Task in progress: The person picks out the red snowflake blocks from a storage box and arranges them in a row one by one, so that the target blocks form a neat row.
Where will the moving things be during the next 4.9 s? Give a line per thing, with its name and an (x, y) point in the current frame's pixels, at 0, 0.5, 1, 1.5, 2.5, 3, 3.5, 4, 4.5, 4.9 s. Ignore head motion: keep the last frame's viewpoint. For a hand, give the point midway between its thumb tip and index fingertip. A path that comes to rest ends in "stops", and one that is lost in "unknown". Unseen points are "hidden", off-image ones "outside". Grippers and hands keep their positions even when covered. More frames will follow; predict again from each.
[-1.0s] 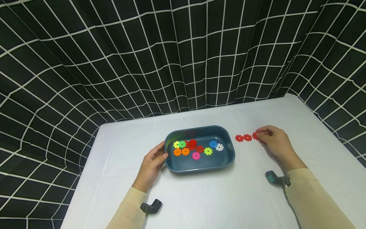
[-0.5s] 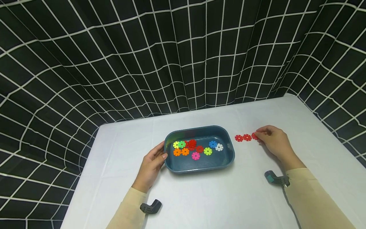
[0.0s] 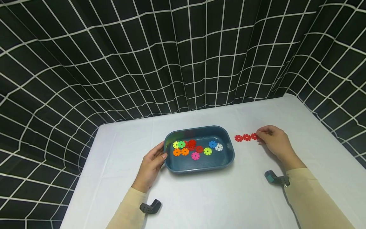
right hand: (261, 132) (261, 130) (263, 125) (257, 122) (242, 126) (228, 131) (207, 134) (199, 137) (200, 143) (201, 146)

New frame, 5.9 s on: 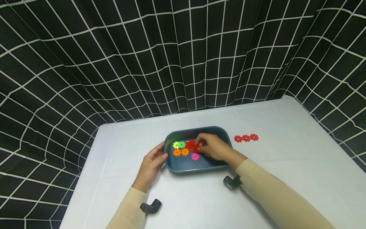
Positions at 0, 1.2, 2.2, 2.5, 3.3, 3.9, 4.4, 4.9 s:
red snowflake block: (197, 147) (196, 142) (202, 137) (207, 136) (230, 133) (253, 131) (262, 132) (263, 135)
right hand: (200, 148) (201, 141) (205, 136) (211, 134) (234, 132) (258, 129) (266, 129) (268, 131)

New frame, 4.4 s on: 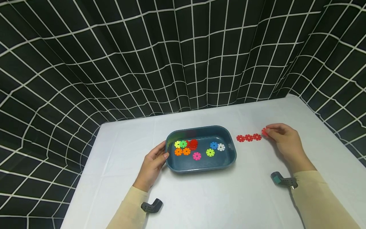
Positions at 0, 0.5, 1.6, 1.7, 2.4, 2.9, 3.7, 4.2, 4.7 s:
right hand: (270, 129) (271, 131) (271, 130) (272, 130) (272, 130) (274, 126) (271, 121) (266, 121) (258, 123)

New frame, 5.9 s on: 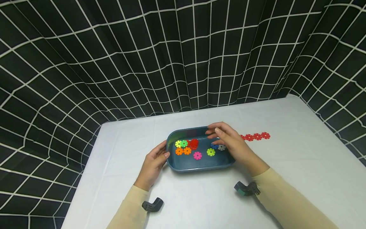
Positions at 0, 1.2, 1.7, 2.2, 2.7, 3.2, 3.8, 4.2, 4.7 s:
right hand: (214, 129) (198, 129) (194, 138) (197, 145) (200, 146) (199, 144) (199, 142) (199, 140) (201, 136)

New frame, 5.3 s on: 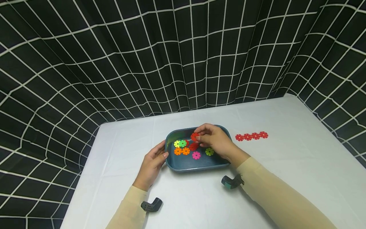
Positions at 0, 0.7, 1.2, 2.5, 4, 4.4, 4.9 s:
red snowflake block: (196, 137) (203, 137) (209, 137) (242, 130) (272, 128) (273, 131) (271, 132)
right hand: (200, 135) (206, 135) (213, 135) (245, 129) (277, 126) (278, 128) (277, 130)

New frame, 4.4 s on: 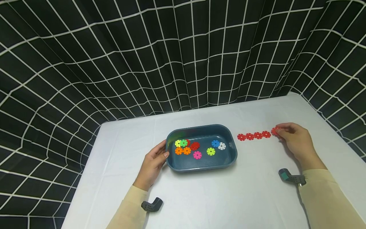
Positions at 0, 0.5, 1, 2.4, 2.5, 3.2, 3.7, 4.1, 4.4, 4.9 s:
right hand: (281, 128) (280, 129) (280, 129) (283, 126) (284, 125) (284, 118) (276, 118) (268, 118) (259, 122) (240, 130)

